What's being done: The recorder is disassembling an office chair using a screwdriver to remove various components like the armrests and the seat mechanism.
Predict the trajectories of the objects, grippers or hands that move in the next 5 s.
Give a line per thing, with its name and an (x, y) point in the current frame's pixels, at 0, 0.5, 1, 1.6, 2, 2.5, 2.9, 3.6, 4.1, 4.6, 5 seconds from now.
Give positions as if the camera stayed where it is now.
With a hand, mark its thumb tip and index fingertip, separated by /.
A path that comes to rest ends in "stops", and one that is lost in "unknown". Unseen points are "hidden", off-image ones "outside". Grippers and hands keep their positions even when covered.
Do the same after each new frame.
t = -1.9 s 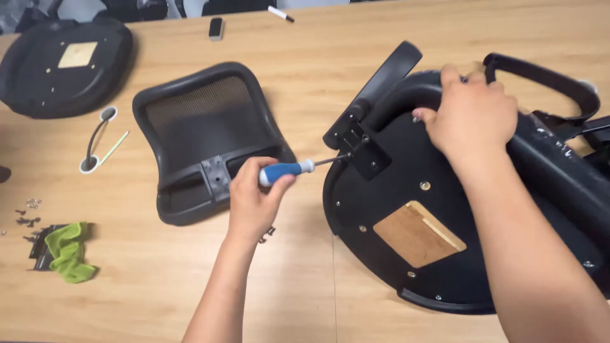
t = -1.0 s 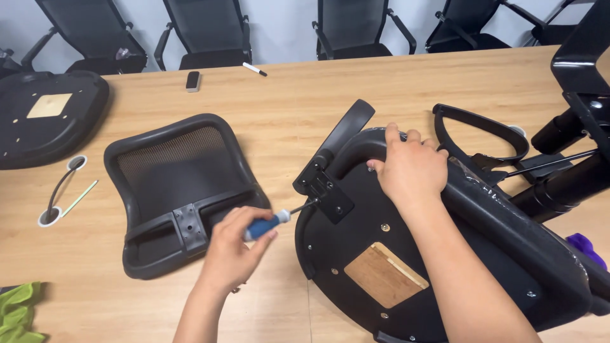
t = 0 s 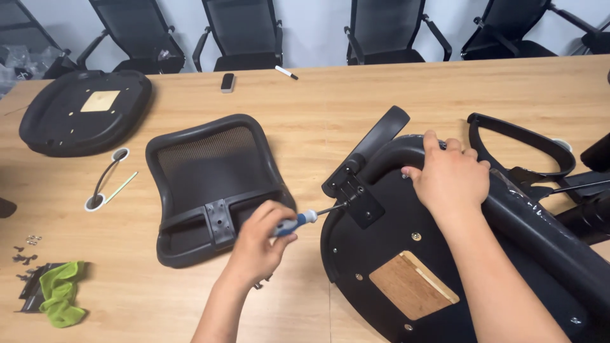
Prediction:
blue-handled screwdriver: (302, 219) (300, 216) (301, 216) (295, 216) (303, 211) (314, 213) (302, 211) (319, 213) (266, 226) (206, 293) (268, 246)
black chair seat with wooden patch: (438, 252) (439, 255) (439, 253) (438, 256) (443, 252) (445, 253) (444, 255) (472, 249) stops
black loop armrest with bracket: (367, 152) (366, 155) (368, 154) (366, 155) (371, 153) (373, 153) (372, 155) (384, 151) stops
small black screw: (368, 213) (367, 215) (368, 215) (367, 216) (373, 212) (376, 211) (372, 216) (384, 210) (393, 205) stops
left hand: (298, 236)/(294, 217) (302, 223)/(290, 212) (302, 218)/(286, 211) (281, 207)/(268, 218) (304, 214)/(283, 212) (324, 216)/(298, 206) (308, 206)/(289, 204) (320, 213)/(302, 207) (261, 227)/(246, 223) (199, 296)/(188, 295) (260, 249)/(251, 245)
right hand: (402, 173)/(432, 135) (402, 175)/(432, 138) (404, 174)/(434, 136) (404, 177)/(434, 140) (410, 176)/(431, 132) (419, 166)/(433, 134) (394, 183)/(397, 144) (364, 206)/(369, 197) (327, 240)/(326, 232) (277, 283)/(282, 277) (297, 246)/(299, 226)

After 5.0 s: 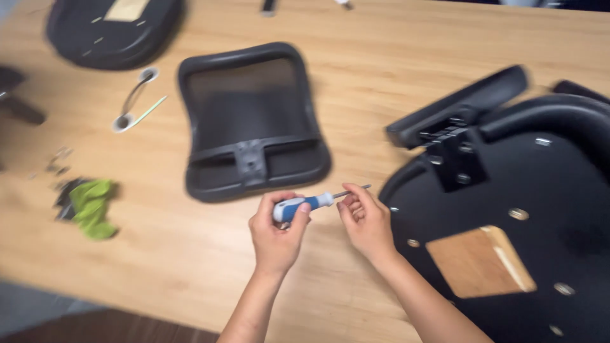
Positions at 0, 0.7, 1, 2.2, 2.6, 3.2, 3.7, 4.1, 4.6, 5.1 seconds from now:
blue-handled screwdriver: (315, 202) (450, 203) (451, 203) (439, 202) (456, 198) (430, 204) (366, 206) (383, 214) (370, 206) (358, 214)
black chair seat with wooden patch: (510, 224) (510, 224) (510, 224) (510, 224) (510, 224) (511, 239) (482, 238) (481, 231) (481, 226) (482, 232)
black loop armrest with bracket: (457, 108) (457, 108) (457, 108) (457, 108) (457, 108) (456, 111) (425, 110) (430, 106) stops
small black screw: (462, 178) (462, 178) (468, 180) hidden hidden (457, 183) (413, 181) (416, 182) (417, 181) (410, 180)
left hand: (306, 204)/(296, 197) (436, 224)/(441, 203) (431, 224)/(447, 206) (452, 223)/(415, 196) (458, 223)/(449, 187) (417, 224)/(422, 197) (361, 210)/(345, 201) (381, 235)/(370, 211) (379, 223)/(368, 202) (347, 211)/(348, 224)
right hand: (341, 204)/(347, 184) (450, 198)/(461, 178) (446, 198)/(458, 177) (458, 202)/(458, 182) (465, 197)/(481, 168) (559, 154)/outside (503, 160)/(553, 122) (495, 159)/(547, 126) (492, 157)/(543, 125) (498, 161)/(547, 124)

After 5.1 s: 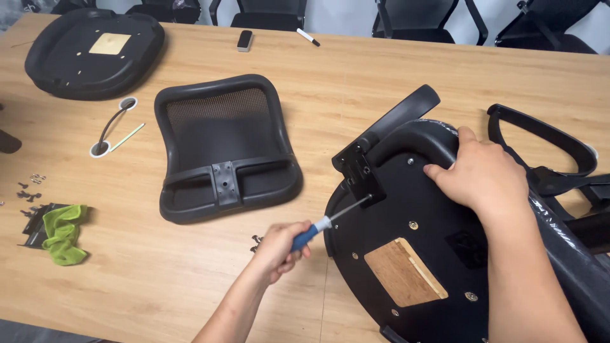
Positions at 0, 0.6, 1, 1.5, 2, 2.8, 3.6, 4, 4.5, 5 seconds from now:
blue-handled screwdriver: (316, 228) (310, 214) (311, 208) (312, 211) (311, 214) (328, 216) (320, 189) (345, 209) (337, 203) (332, 206)
black chair seat with wooden patch: (438, 243) (439, 243) (438, 245) (436, 246) (439, 248) (437, 247) (443, 252) (431, 249) (434, 251) (434, 254)
black loop armrest with bracket: (385, 129) (386, 129) (386, 130) (384, 131) (385, 132) (384, 135) (370, 137) (359, 138) (358, 139) (354, 137)
small black screw: (369, 196) (369, 197) (369, 198) (368, 199) (369, 201) hidden (363, 212) hidden hidden hidden
left hand: (306, 225)/(308, 238) (285, 196)/(295, 216) (299, 212)/(289, 194) (305, 221)/(286, 206) (307, 211)/(290, 212) (314, 220)/(319, 228) (335, 199)/(323, 193) (355, 220)/(349, 215) (350, 215)/(342, 215) (342, 215)/(337, 218)
right hand: (426, 173)/(463, 141) (423, 171)/(463, 144) (421, 171)/(460, 144) (419, 172)/(457, 149) (418, 173)/(456, 144) (413, 172)/(450, 149) (419, 185)/(456, 139) (406, 191)/(441, 143) (398, 195)/(430, 142) (389, 197)/(420, 145)

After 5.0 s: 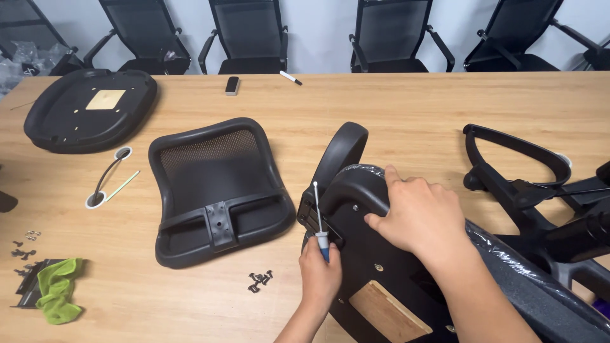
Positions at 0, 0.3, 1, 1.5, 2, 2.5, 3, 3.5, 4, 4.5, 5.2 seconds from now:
blue-handled screwdriver: (321, 234) (314, 233) (314, 232) (317, 232) (316, 234) (321, 230) (314, 228) (301, 234) (328, 242) (313, 231) (318, 231)
left hand: (332, 242)/(327, 246) (332, 242)/(325, 246) (330, 241)/(321, 238) (331, 243)/(325, 239) (331, 243)/(320, 234) (334, 244)/(325, 230) (332, 242)/(320, 236) (324, 240)/(325, 240) (332, 255)/(327, 242) (330, 243)/(319, 232) (332, 245)/(321, 236)

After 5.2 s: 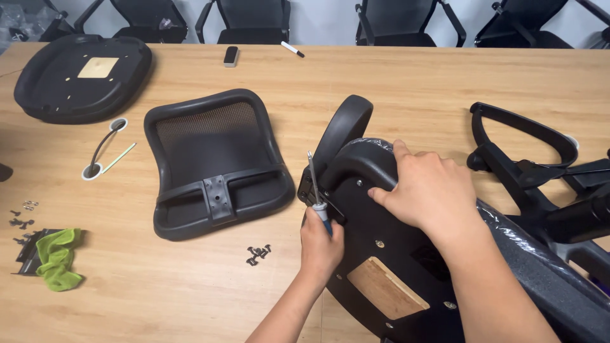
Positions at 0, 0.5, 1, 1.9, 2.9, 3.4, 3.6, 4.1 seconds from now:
blue-handled screwdriver: (319, 206) (308, 206) (305, 212) (281, 227) (269, 237) (266, 254) (263, 254) (233, 271)
black chair seat with wooden patch: (417, 252) (419, 252) (416, 253) (410, 242) (401, 240) (394, 250) (389, 251) (386, 252)
black loop armrest with bracket: (335, 140) (337, 141) (329, 146) (286, 169) (305, 170) stops
left hand: (333, 221)/(322, 211) (327, 219)/(323, 216) (317, 223)/(314, 218) (283, 219)/(280, 214) (275, 235)/(272, 225) (263, 270)/(256, 249) (260, 265)/(252, 249) (225, 283)/(214, 268)
right hand: (369, 196)/(401, 151) (369, 197)/(396, 148) (372, 193)/(395, 145) (371, 181)/(382, 143) (369, 175)/(377, 136) (358, 187)/(364, 145) (353, 189)/(357, 146) (351, 191)/(356, 146)

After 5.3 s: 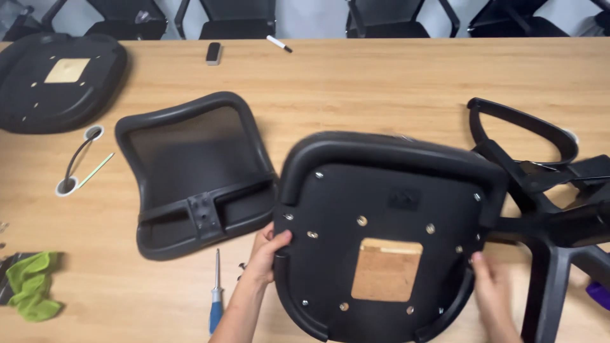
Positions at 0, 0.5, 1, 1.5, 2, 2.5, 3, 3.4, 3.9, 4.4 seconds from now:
black chair seat with wooden patch: (383, 238) (360, 135) (357, 107) (354, 98) (354, 98) (348, 87) (348, 74) (350, 77) (355, 80) (355, 80)
black loop armrest with bracket: (294, 175) (294, 175) (294, 175) (346, 167) (339, 175) (334, 148) (332, 148) (340, 162) stops
black five-leg chair base: (551, 233) (551, 233) (551, 233) (551, 233) (551, 233) (551, 233) (551, 233) (551, 233) (539, 231) (524, 243)
left hand: (292, 232)/(296, 220) (292, 137)/(274, 123) (305, 122)/(295, 115) (340, 168)/(320, 157) (324, 216)/(323, 205) (328, 187)/(326, 179) (340, 193)/(335, 183) (348, 211)/(341, 200) (339, 208)/(337, 203) (379, 215)/(386, 194)
right hand: (477, 254)/(485, 254) (441, 152)/(442, 153) (429, 126)/(429, 126) (376, 162)/(398, 154) (364, 211)/(359, 202) (365, 172)/(359, 166) (361, 187)/(356, 172) (370, 200)/(373, 186) (417, 209)/(427, 201) (411, 233)/(412, 216)

